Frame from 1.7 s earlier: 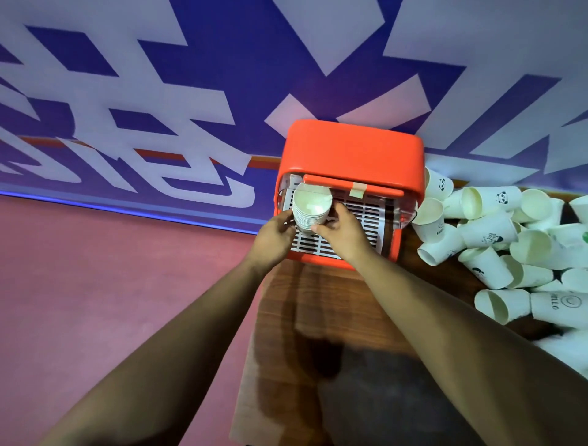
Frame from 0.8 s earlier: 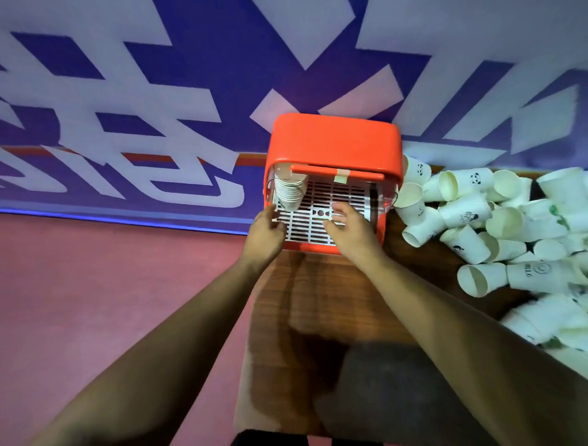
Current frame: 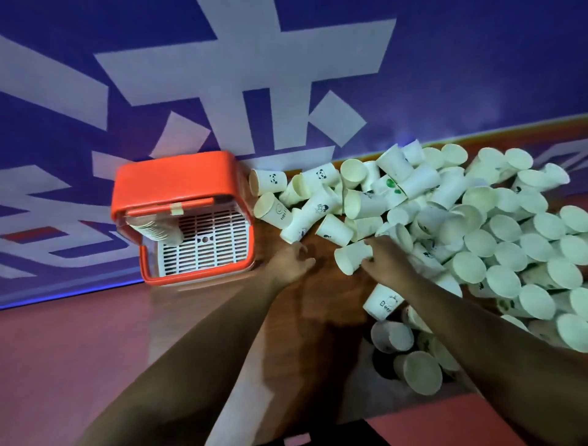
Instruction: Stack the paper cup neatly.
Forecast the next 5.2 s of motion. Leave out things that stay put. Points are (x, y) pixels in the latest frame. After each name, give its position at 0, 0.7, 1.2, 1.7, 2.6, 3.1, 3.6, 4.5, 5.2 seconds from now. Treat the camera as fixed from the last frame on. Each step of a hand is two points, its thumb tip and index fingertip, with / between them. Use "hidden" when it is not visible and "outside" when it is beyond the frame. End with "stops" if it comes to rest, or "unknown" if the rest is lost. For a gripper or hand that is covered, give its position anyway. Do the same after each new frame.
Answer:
white paper cup with black print: (353, 257) (343, 255) (319, 265) (322, 271) (322, 271) hidden hidden hidden hidden
HELLO smiley paper cup: (367, 243) (377, 241) (364, 240) (327, 244) (315, 248) (318, 265) hidden hidden hidden
white paper cup: (365, 204) (365, 204) (365, 204) (365, 204) (353, 205) (351, 221) (321, 262) (321, 264) hidden
HELLO smiley paper cup: (273, 211) (273, 211) (273, 211) (273, 211) (273, 211) (273, 211) (273, 211) (294, 235) (316, 261)
panda paper cup: (334, 230) (334, 230) (334, 230) (334, 230) (334, 230) (334, 230) (334, 230) (334, 231) (348, 233)
left hand: (314, 260)/(306, 253) (347, 270)/(324, 249) (329, 281)/(310, 250) (338, 263)/(319, 224) (320, 264)/(301, 231) (315, 280)/(306, 244) (276, 231)/(258, 212) (289, 247)/(281, 252) (322, 280)/(307, 248)
right hand: (363, 260)/(368, 241) (369, 246)/(369, 233) (372, 244)/(375, 244) (341, 248)/(339, 247) (349, 222)/(349, 197) (342, 221)/(353, 202) (313, 278)/(318, 242) (331, 237)/(345, 218) (346, 230)/(354, 206)

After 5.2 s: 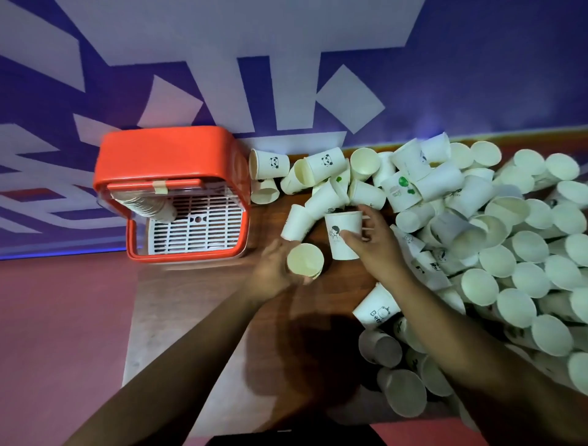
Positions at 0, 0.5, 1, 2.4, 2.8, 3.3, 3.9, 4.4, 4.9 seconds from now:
panda paper cup: (345, 235) (324, 253) (307, 273) hidden hidden hidden hidden hidden hidden
white paper cup: (298, 223) (298, 223) (303, 223) (301, 260) (302, 272) hidden hidden hidden hidden
paper cup with green leaf print: (369, 226) (369, 226) (369, 226) (347, 219) (323, 244) (304, 279) (308, 269) (308, 269) hidden
panda paper cup: (326, 199) (326, 199) (326, 199) (326, 199) (326, 199) (318, 227) (326, 220) (296, 239) (306, 254)
paper cup with green print: (401, 190) (401, 190) (401, 190) (401, 190) (401, 190) (401, 190) (401, 190) (393, 182) (349, 224)
left hand: (310, 281)/(300, 243) (278, 248)/(279, 236) (298, 220)/(283, 216) (303, 282)/(304, 240) (286, 243)/(288, 221) (309, 232)/(308, 213) (321, 238)/(317, 213) (297, 266)/(295, 222) (303, 282)/(310, 234)
right hand: (342, 231)/(355, 204) (318, 266)/(336, 224) (308, 288)/(314, 255) (341, 237)/(358, 202) (317, 265)/(332, 226) (308, 300)/(312, 257) (373, 225)/(388, 204) (354, 214)/(363, 189) (338, 226)/(358, 202)

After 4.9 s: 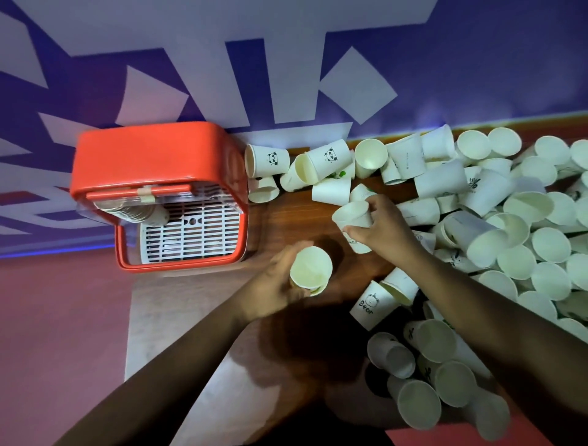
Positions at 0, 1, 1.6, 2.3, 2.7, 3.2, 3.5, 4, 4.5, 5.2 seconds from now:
paper cup with green print: (355, 225) (316, 259) (315, 259) (315, 259) hidden hidden hidden hidden hidden hidden
panda paper cup: (267, 161) (267, 161) (284, 168) (299, 228) (306, 261) (316, 282) hidden hidden hidden hidden
white paper cup with black print: (332, 191) (332, 191) (332, 191) (340, 216) (362, 225) (339, 257) (315, 273) stops
paper cup with green print: (298, 173) (298, 173) (298, 173) (298, 173) (298, 173) (298, 173) (298, 173) (305, 215) (315, 232) (312, 252)
panda paper cup: (328, 158) (328, 158) (328, 158) (328, 158) (328, 158) (328, 158) (328, 158) (328, 158) (333, 213) (332, 230)
paper cup with green print: (362, 194) (362, 194) (366, 197) (364, 197) (364, 197) (364, 197) (364, 197) (362, 201) (346, 219) (346, 219)
left hand: (307, 292)/(313, 242) (272, 219)/(272, 197) (271, 184)/(272, 154) (300, 237)/(294, 196) (317, 280)/(314, 234) (279, 287)/(270, 247) (272, 253)/(265, 232) (278, 216)/(305, 195) (300, 236)/(307, 216) (306, 256)/(298, 219)
right hand: (344, 230)/(365, 202) (310, 287)/(323, 240) (346, 205)/(362, 198) (347, 217)/(352, 218) (365, 221)/(370, 214) (325, 276)/(345, 220) (308, 300)/(314, 243) (360, 220)/(365, 195) (344, 223)/(326, 192) (323, 240)/(329, 214)

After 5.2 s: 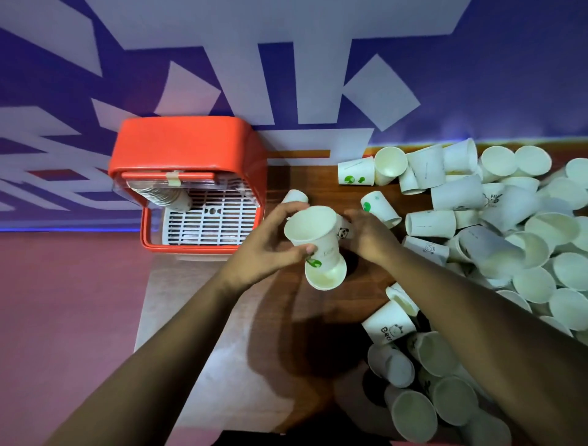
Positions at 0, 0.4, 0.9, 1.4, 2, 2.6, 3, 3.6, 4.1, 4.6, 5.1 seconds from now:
paper cup with green print: (315, 237) (324, 271) hidden hidden hidden hidden hidden hidden hidden hidden hidden
panda paper cup: (342, 230) (358, 219) (335, 263) (324, 269) (327, 270) hidden hidden hidden hidden hidden hidden
panda paper cup: (294, 200) (294, 200) (292, 217) (295, 209) (300, 223) (319, 277) hidden hidden hidden hidden hidden
stack of white paper cups: hidden hidden hidden hidden hidden hidden (317, 275) (225, 245) (184, 218) (196, 215) (200, 201)
left hand: (313, 249)/(309, 214) (322, 295)/(323, 249) (280, 239)/(281, 213) (299, 228)/(289, 202) (303, 222)/(283, 216) (328, 282)/(324, 242) (328, 286)/(331, 245) (218, 281)/(216, 239) (178, 246)/(175, 216) (187, 237)/(189, 214) (190, 224)/(193, 211)
right hand: (333, 240)/(343, 217) (351, 232)/(369, 196) (334, 289)/(344, 238) (323, 286)/(338, 244) (325, 295)/(337, 254) (320, 292)/(332, 260) (314, 300)/(328, 261) (217, 278)/(237, 235) (180, 250)/(189, 212) (187, 241)/(203, 210) (195, 226)/(211, 200)

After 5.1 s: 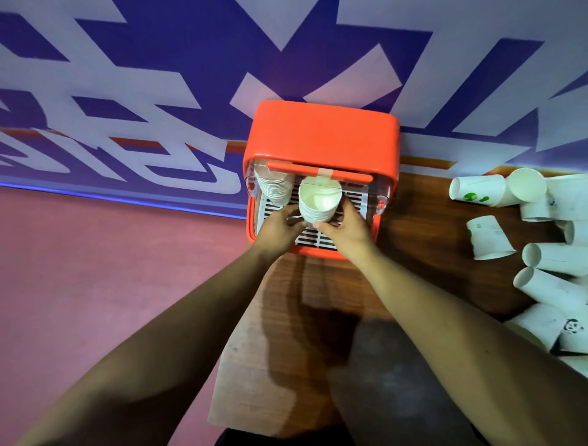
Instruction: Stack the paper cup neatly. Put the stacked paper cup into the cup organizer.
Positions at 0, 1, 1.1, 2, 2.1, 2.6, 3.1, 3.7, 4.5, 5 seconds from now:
paper cup with green print: (490, 237) (490, 237) (490, 237) (504, 247) (515, 256) outside (549, 307) (559, 318) hidden hidden
white paper cup with dark print: outside outside outside outside outside outside outside outside (560, 325) (560, 325)
Deer print paper cup: (487, 357) (487, 357) (487, 357) (487, 357) (487, 357) (487, 357) (487, 357) (487, 357) (482, 340) (561, 287)
left hand: (307, 223)/(307, 209) (320, 233)/(325, 234) (349, 242)/(354, 242) (482, 273)/(486, 242) (477, 278)/(486, 240) (551, 296)/(537, 260) (504, 318)/(499, 282) (495, 347)/(474, 334) (509, 369)/(489, 317) (577, 309)/(578, 254)
right hand: (311, 226)/(327, 200) (378, 240)/(387, 222) (423, 248)/(433, 233) (503, 243)/(497, 245) (520, 237)/(503, 248) outside/(568, 289) outside outside (582, 318)/(585, 289) (567, 402)/(577, 366)

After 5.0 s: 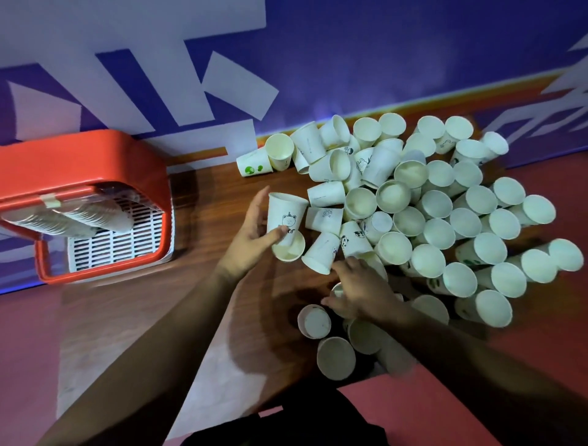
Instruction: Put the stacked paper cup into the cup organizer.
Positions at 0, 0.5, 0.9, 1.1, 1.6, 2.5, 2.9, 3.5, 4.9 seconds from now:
Deer print paper cup: (286, 217) (284, 235) (276, 244) (275, 247) (270, 250) (270, 250) hidden hidden hidden
white paper cup with black print: (342, 296) (341, 297) (339, 298) (339, 298) (341, 276) (282, 236) (271, 256) (272, 260) hidden
panda paper cup: (314, 322) (314, 322) (314, 322) (314, 322) (311, 315) (258, 304) (212, 272) (280, 243) hidden
left hand: (286, 230)/(271, 189) (283, 256)/(276, 215) (284, 258)/(268, 226) (281, 263)/(266, 228) (303, 317)/(299, 286) (253, 299)/(247, 279) (191, 279)/(194, 273) (265, 279)/(245, 243) (243, 367)/(249, 323)
right hand: (322, 301)/(335, 271) (325, 308)/(337, 278) (335, 311)/(330, 277) (341, 315)/(331, 278) (338, 290)/(342, 252) (279, 245)/(289, 211) (262, 265)/(264, 227) (274, 249)/(282, 211) (302, 369)/(319, 367)

